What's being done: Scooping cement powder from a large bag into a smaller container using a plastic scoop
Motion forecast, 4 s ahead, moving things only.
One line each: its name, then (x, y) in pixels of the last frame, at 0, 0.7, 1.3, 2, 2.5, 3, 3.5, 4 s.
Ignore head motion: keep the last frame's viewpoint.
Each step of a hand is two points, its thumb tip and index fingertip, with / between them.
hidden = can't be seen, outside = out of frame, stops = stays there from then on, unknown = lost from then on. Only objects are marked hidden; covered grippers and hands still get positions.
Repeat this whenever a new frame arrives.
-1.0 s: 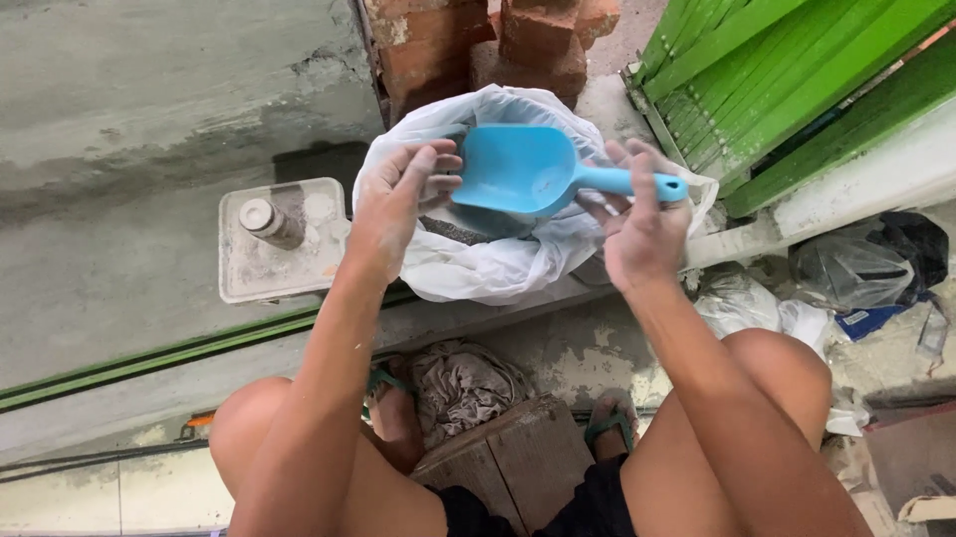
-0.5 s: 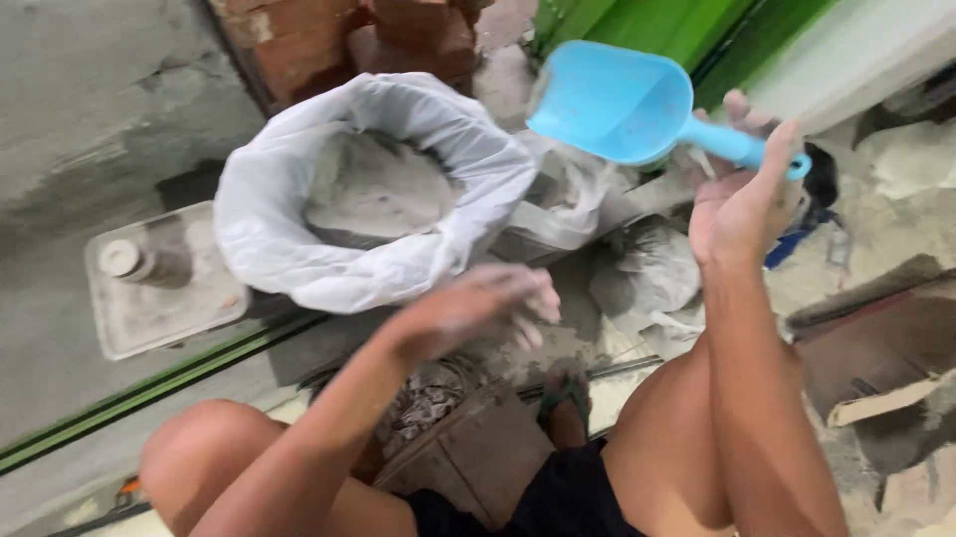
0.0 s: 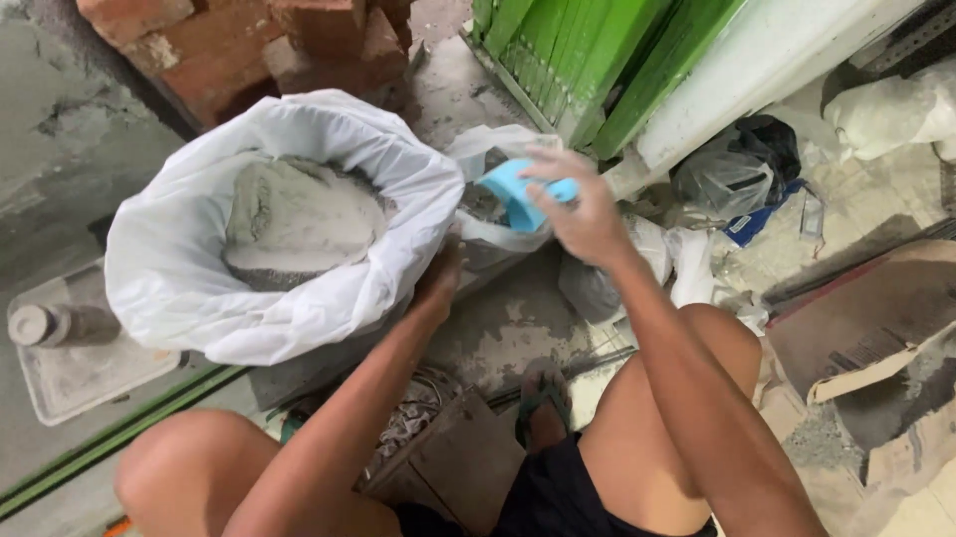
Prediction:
blue plastic scoop: (520, 191) (520, 154) (514, 173) (562, 167) (598, 141) (468, 146) (366, 167) (424, 158)
left hand: (453, 218)/(450, 237) (457, 249)/(444, 253) (464, 268)/(453, 270) (477, 250)/(462, 255) (498, 292)/(464, 267) (288, 304)/(290, 279) (193, 276)/(165, 266) (158, 263)/(164, 252)
right hand: (529, 184)/(521, 173) (517, 175)/(520, 138) (518, 165)/(532, 164) (602, 142)/(603, 162) (663, 118)/(640, 134) (541, 125)/(509, 134) (393, 141)/(422, 160) (455, 130)/(492, 143)

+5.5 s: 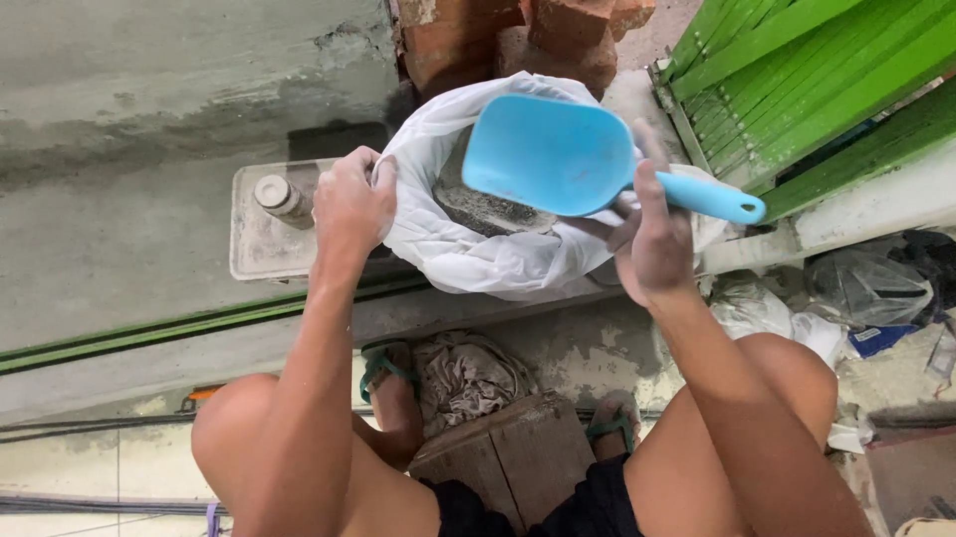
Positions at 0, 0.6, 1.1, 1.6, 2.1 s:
blue plastic scoop: (575, 161) (540, 199) (553, 164) (540, 180) (547, 179)
right hand: (651, 158)/(640, 125) (594, 246)/(597, 191) (623, 220)/(612, 188) (606, 232)/(596, 203) (613, 225)/(601, 194)

